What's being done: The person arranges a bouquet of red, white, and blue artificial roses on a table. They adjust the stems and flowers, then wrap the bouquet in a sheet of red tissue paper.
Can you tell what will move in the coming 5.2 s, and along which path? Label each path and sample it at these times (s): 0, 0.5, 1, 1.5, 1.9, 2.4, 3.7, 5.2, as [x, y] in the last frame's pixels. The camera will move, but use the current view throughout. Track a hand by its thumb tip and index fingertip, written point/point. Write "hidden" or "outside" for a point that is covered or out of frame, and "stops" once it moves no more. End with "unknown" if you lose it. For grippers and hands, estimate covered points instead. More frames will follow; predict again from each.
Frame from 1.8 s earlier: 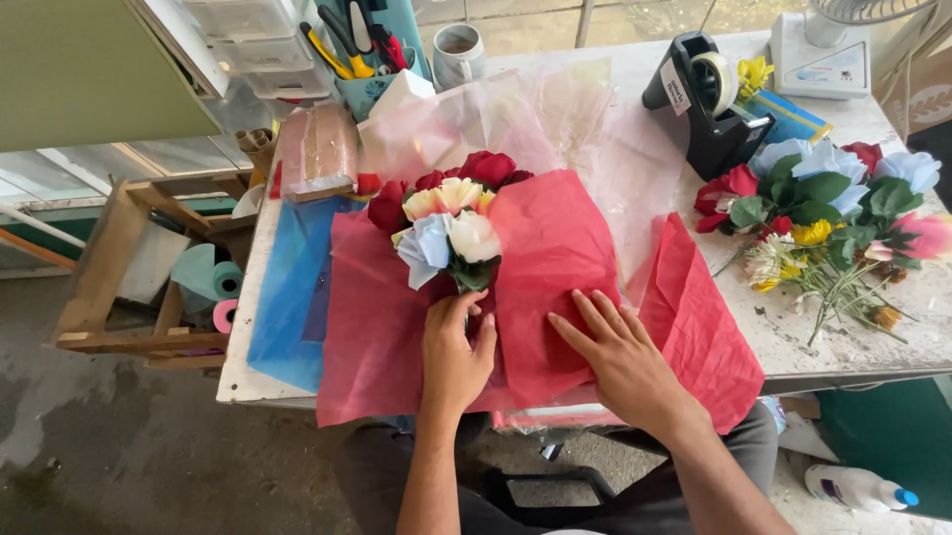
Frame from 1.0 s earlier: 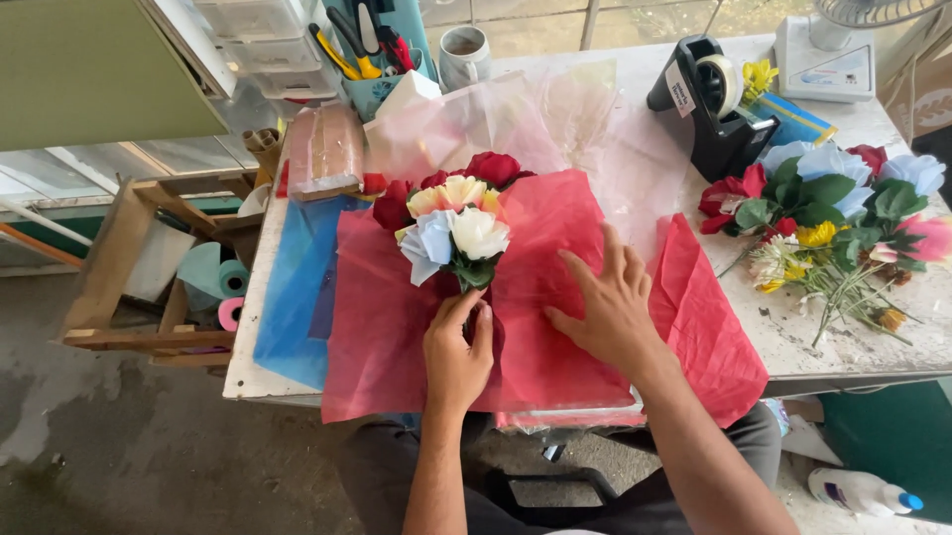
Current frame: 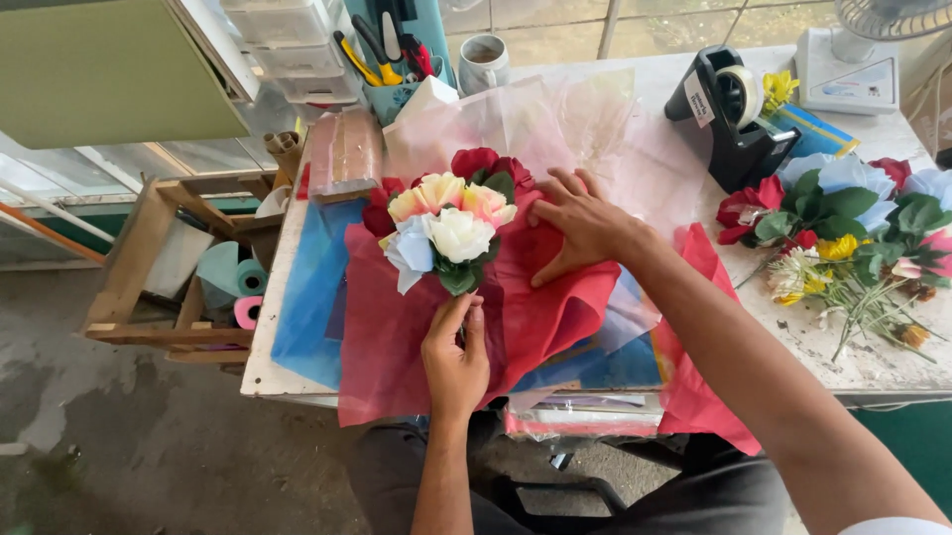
bouquet of artificial roses: [449, 220] [565, 173] [562, 189] [549, 190] [553, 193] stops
large red tissue paper sheet: [491, 305] [558, 264] [572, 269] stops
left hand: [477, 309]/[480, 288] [565, 271]/[574, 251] [568, 276]/[577, 255] [561, 278]/[566, 258] [563, 278]/[569, 255] [582, 284]/[573, 257] [619, 333]/[637, 322] [670, 382]/[684, 360]
right hand: [537, 292]/[542, 221] [642, 269]/[667, 193] [603, 306]/[626, 206] [626, 338]/[601, 236] [616, 314]/[583, 272] [660, 343]/[642, 274] [715, 202]/[725, 187] [683, 215]/[702, 190]

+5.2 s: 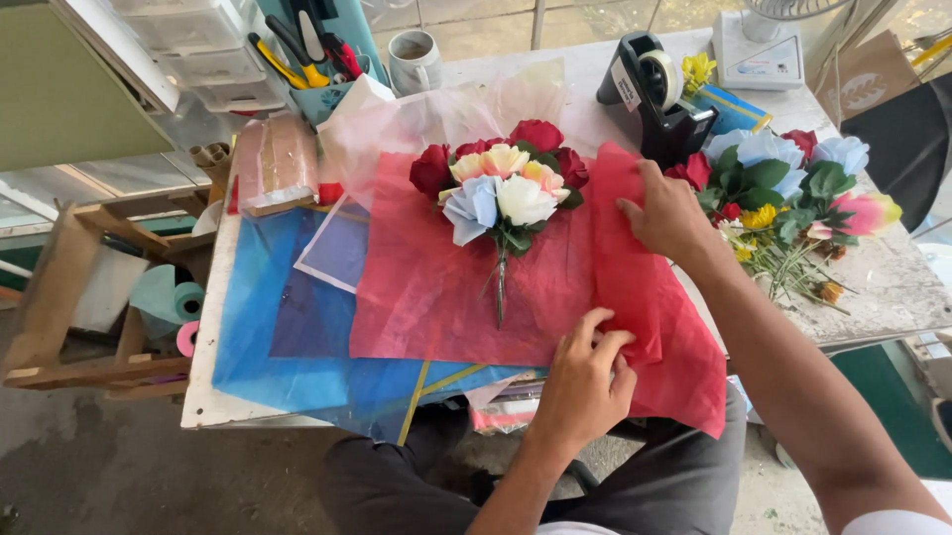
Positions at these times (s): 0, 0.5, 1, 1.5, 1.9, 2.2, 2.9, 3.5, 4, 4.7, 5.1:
bouquet of artificial roses: [501, 190] [501, 190] [501, 190] [501, 190] [501, 190] [501, 190] [499, 145] [278, 251] [310, 253] [309, 247] [281, 238]
single red artificial rose: hidden hidden hidden hidden hidden hidden hidden [538, 160] [538, 160] [538, 155] [519, 145]
left hand: [618, 363]/[629, 341] [632, 325]/[629, 305] [629, 341]/[607, 307] [626, 346]/[610, 307] [626, 353]/[619, 310] [626, 353]/[619, 309] [624, 354]/[608, 327] [627, 357]/[616, 300] [625, 357]/[613, 303] [360, 303]/[287, 297] [305, 306]/[239, 293]
right hand: [620, 200]/[636, 174] [628, 179]/[629, 177] [621, 171]/[626, 164] [598, 212]/[606, 183] [623, 172]/[620, 160] [581, 200]/[591, 200] [486, 246]/[513, 268] [316, 343]/[348, 350] [330, 346]/[363, 351] [515, 199]/[526, 178] [514, 210]/[505, 196]

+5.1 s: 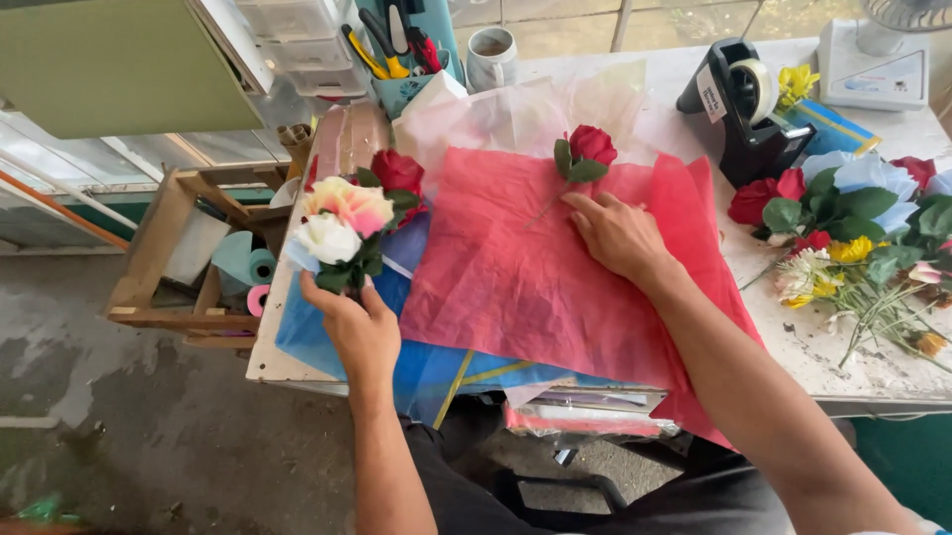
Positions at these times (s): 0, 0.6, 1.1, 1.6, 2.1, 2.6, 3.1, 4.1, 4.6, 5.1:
bouquet of artificial roses: [350, 220] [324, 174] [457, 162] [528, 96] [587, 101] [626, 125] [622, 128] [637, 133] [662, 131] [632, 122]
single red artificial rose: [589, 150] [593, 153] [572, 116] [672, 79] [764, 95] [763, 114] [755, 128] [706, 110] [747, 123] [719, 138]
left hand: [365, 287]/[309, 267] [347, 274]/[354, 269] [479, 265]/[489, 249] [548, 196]/[544, 183] [588, 190]/[580, 178] [608, 204]/[610, 193] [610, 203]/[610, 190] [606, 212]/[582, 174] [590, 218]/[584, 187] [563, 206]/[546, 182]
right hand: [575, 215]/[568, 201] [580, 217]/[552, 186] [590, 194]/[573, 181] [657, 151]/[656, 141] [674, 154]/[671, 152] [672, 147]/[666, 163] [660, 145]/[663, 178] [630, 165]/[635, 169] [626, 191]/[629, 194] [624, 207]/[621, 213]

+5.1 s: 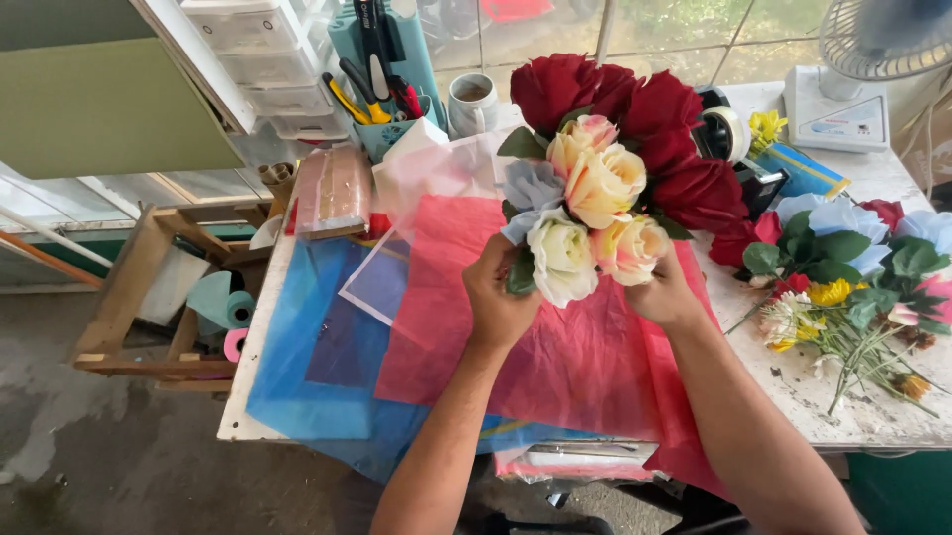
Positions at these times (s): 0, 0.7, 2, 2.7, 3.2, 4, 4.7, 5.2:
bouquet of artificial roses: [610, 175] [308, 282] [323, 303] stops
left hand: [545, 258]/[527, 236] [312, 361]/[295, 347] [586, 261]/[585, 270] [574, 296]/[541, 215] [585, 303]/[582, 259] [579, 300]/[574, 261] [592, 317]/[586, 259] [604, 319]/[621, 265]
right hand: [606, 260]/[603, 265] [556, 275]/[553, 270] [623, 237]/[588, 212] [573, 246]/[568, 237] outside [901, 429]/[903, 420] [568, 432]/[612, 334] [675, 346]/[680, 324]

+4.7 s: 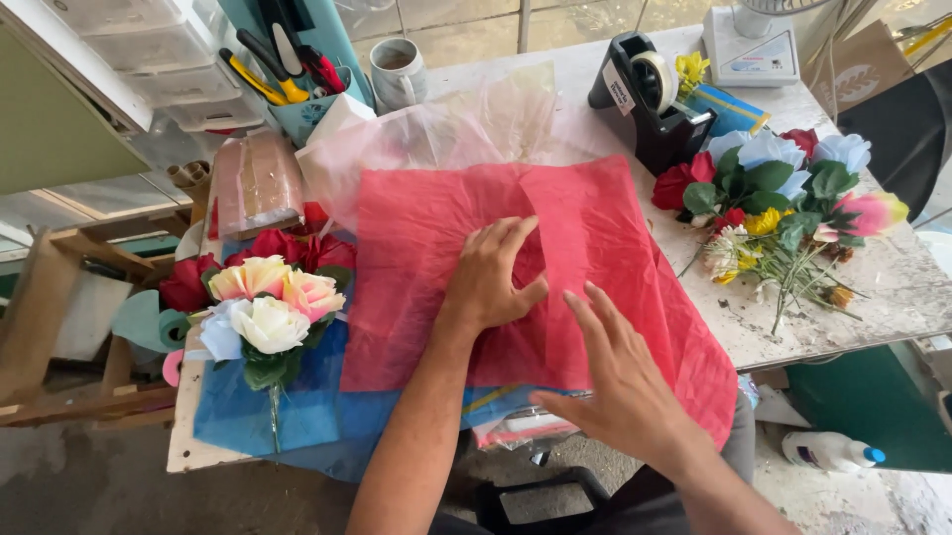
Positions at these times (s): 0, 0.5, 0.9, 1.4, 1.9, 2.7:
large red tissue paper sheet: [503, 276] [504, 277] [503, 280] [554, 272] [570, 298] [560, 297]
left hand: [552, 276]/[538, 219] [564, 277]/[573, 220] [522, 251]/[520, 210] [552, 287]/[548, 242] [441, 235]/[480, 131] [529, 192]/[500, 162]
right hand: [543, 393]/[573, 290] [634, 293]/[636, 271] [618, 301]/[641, 275] [676, 248]/[669, 228] [686, 178]/[626, 193] [669, 223]/[652, 187]

